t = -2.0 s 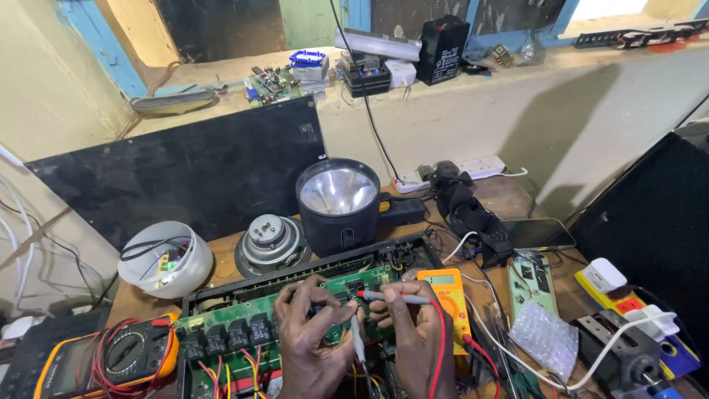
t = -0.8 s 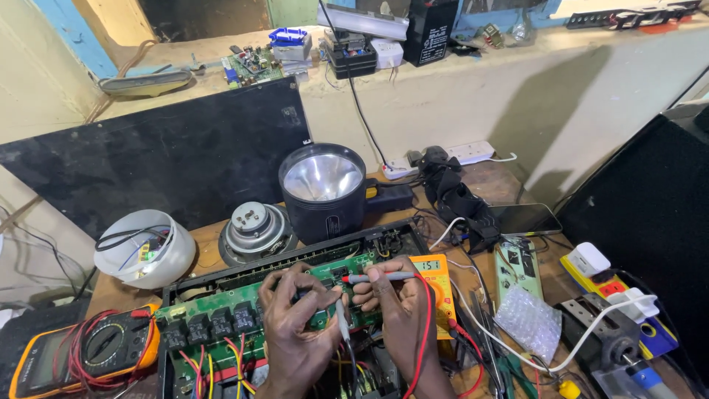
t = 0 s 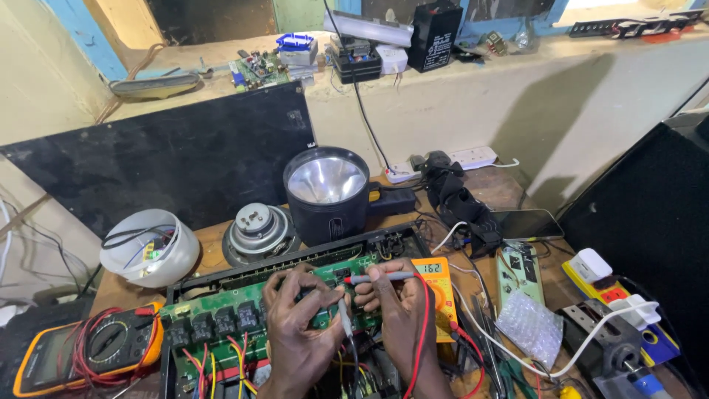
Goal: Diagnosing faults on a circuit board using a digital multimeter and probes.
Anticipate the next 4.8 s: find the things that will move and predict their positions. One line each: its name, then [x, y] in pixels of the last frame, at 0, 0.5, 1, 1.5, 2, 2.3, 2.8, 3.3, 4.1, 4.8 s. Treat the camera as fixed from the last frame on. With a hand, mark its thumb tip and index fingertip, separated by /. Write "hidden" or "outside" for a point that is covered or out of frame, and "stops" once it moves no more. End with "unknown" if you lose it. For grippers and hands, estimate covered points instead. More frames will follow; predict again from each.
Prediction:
grey probe with red tip and red lead: [379, 277] [396, 263] [363, 271] [362, 273] [365, 272] stops
grey probe with black lead: [345, 317] [345, 313] [301, 309] [247, 320] [304, 341] [301, 332] [297, 321] [315, 325] [320, 323] [330, 318]
left hand: [350, 303]/[345, 297] [344, 299]/[339, 297] [323, 294]/[321, 285] [274, 310]/[273, 297] [309, 315]/[303, 305] [309, 309]/[305, 302] [307, 305]/[305, 298] [314, 309]/[315, 303] [317, 296]/[314, 301] [325, 298]/[310, 292]
right hand: [373, 266]/[368, 276] [388, 257]/[379, 254] [347, 299]/[348, 261] [343, 293]/[348, 262] [350, 290]/[350, 265] [353, 288]/[350, 264] [351, 288]/[350, 265] [352, 292]/[349, 266] [356, 287]/[351, 265] [356, 286]/[351, 264]

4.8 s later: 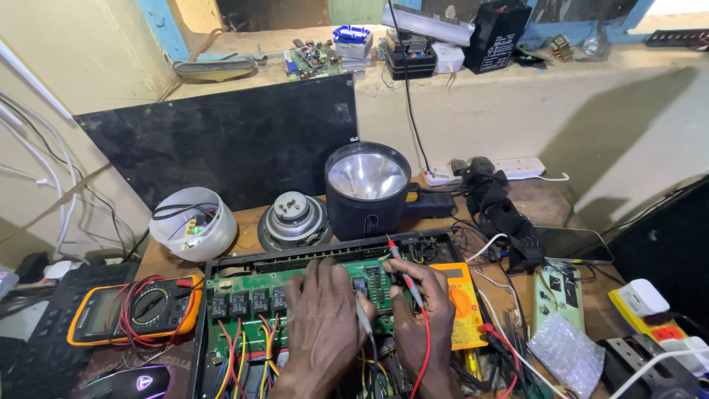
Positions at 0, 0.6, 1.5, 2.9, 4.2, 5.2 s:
grey probe with red tip and red lead: [407, 276] [400, 255] [370, 261] stops
grey probe with black lead: [362, 316] [364, 320] [358, 338] [366, 337] [364, 337] [311, 343]
left hand: [359, 295]/[345, 287] [358, 298]/[344, 289] [351, 310]/[341, 304] [357, 308]/[345, 300] [359, 309]/[343, 303] [330, 315]/[320, 316]
right hand: [393, 288]/[390, 264] [395, 253]/[381, 246] [361, 259]/[366, 276] [366, 258]/[367, 268] [366, 261]/[366, 269] [366, 258]/[361, 263]

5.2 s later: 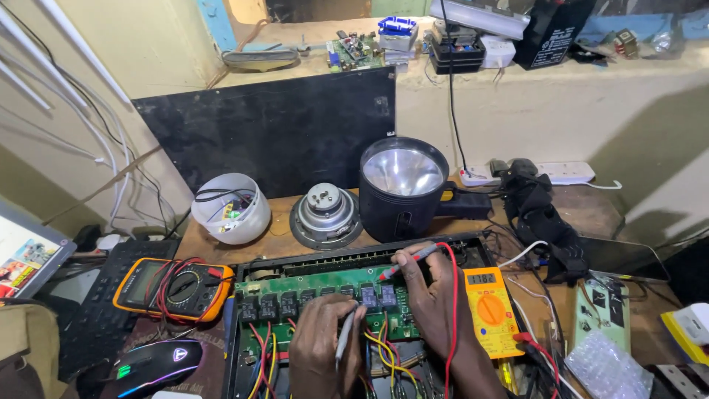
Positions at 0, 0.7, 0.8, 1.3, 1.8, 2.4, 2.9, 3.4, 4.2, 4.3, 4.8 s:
grey probe with red tip and red lead: [407, 262] [408, 262] [409, 261] [401, 262] [396, 264] [392, 261] [387, 259] [387, 258] [392, 258] [384, 261] [366, 258]
grey probe with black lead: [345, 335] [367, 329] [369, 329] [362, 335] [367, 336] [373, 337] [371, 336] [372, 335] [320, 353] [301, 354] [313, 342]
left hand: [364, 308]/[354, 308] [368, 302]/[365, 315] [364, 308]/[368, 317] [368, 307]/[365, 313] [362, 303]/[365, 322] [361, 302]/[366, 324] [356, 308]/[364, 323] [358, 303]/[363, 324] [346, 317]/[338, 326] [324, 319]/[314, 327] [332, 314]/[319, 317]
right hand: [403, 255]/[397, 260] [402, 256]/[395, 265] [402, 254]/[396, 265] [396, 255]/[385, 263] [390, 258]/[385, 265] [387, 252]/[386, 264] [381, 250]/[381, 262] [381, 252]/[382, 268] [388, 248]/[377, 259] [381, 251]/[371, 263] [358, 251]/[354, 265]

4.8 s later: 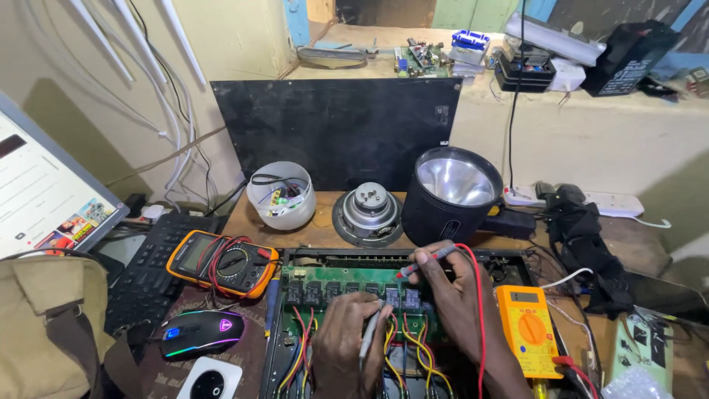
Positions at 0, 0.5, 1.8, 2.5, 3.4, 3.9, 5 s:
grey probe with red tip and red lead: [427, 259] [419, 259] [417, 265] [419, 266] [415, 266] [407, 260] [390, 261]
grey probe with black lead: [370, 331] [378, 333] [378, 337] [393, 341] [394, 342] [327, 342] [354, 329]
left hand: [390, 308]/[378, 309] [387, 303]/[381, 314] [388, 308]/[388, 316] [381, 305]/[389, 322] [384, 306]/[390, 320] [355, 316]/[342, 319] [364, 304]/[360, 313]
right hand: [420, 251]/[412, 264] [412, 250]/[404, 259] [410, 255]/[406, 271] [411, 255]/[406, 273] [409, 258]/[404, 277] [403, 252]/[395, 261] [384, 252]/[375, 261]

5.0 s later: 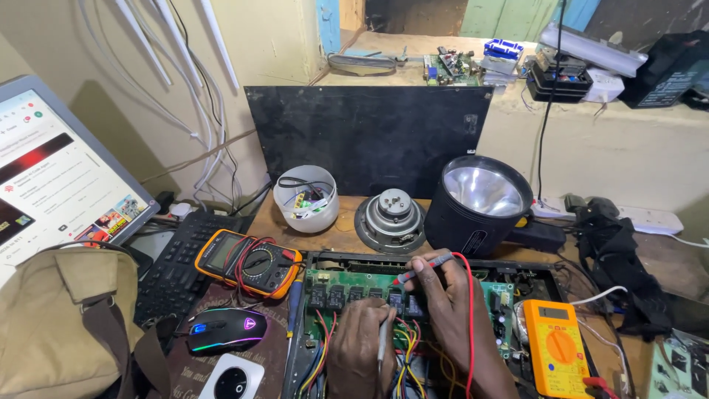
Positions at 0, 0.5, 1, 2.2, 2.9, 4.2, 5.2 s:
grey probe with red tip and red lead: [422, 269] [421, 271] [421, 272] [406, 268] [396, 270] [397, 270] [387, 266]
grey probe with black lead: [383, 336] [393, 341] [394, 341] [347, 337] [361, 334] [372, 334] [315, 343]
left hand: [394, 311]/[390, 319] [387, 310]/[393, 321] [384, 315]/[395, 318] [365, 312]/[355, 318] [371, 308]/[366, 314] [356, 328]/[368, 322] [334, 316]/[327, 322]
right hand: [416, 259]/[406, 268] [413, 262]/[405, 270] [411, 263]/[408, 279] [400, 261]/[395, 272] [390, 262]/[389, 276] [388, 264]/[388, 286] [380, 260]/[376, 275]

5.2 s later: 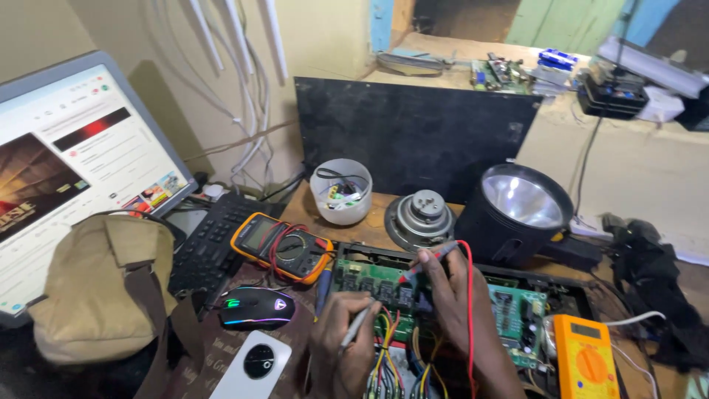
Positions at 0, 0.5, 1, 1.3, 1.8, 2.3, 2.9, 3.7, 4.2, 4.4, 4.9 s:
grey probe with red tip and red lead: [429, 260] [402, 257] [403, 257] [403, 259] [408, 262] [408, 263] [407, 261] [379, 258] stops
grey probe with black lead: [356, 326] [363, 321] [372, 321] [377, 322] [380, 323] [382, 324] [335, 320] [343, 313] [347, 316] [347, 316] [353, 321]
left hand: [375, 303]/[368, 307] [372, 296]/[370, 304] [373, 298]/[374, 308] [376, 296]/[378, 307] [370, 307]/[383, 310] [376, 303]/[384, 311] [357, 301]/[351, 305] [350, 295]/[349, 303] [354, 296]/[354, 301] stops
right hand: [424, 253]/[416, 268] [419, 265]/[393, 242] [397, 255]/[401, 258] [396, 254]/[400, 268] [398, 256]/[401, 274] [399, 257]/[402, 272] [403, 254]/[403, 271] [369, 251]/[364, 271] [375, 253]/[373, 268] stops

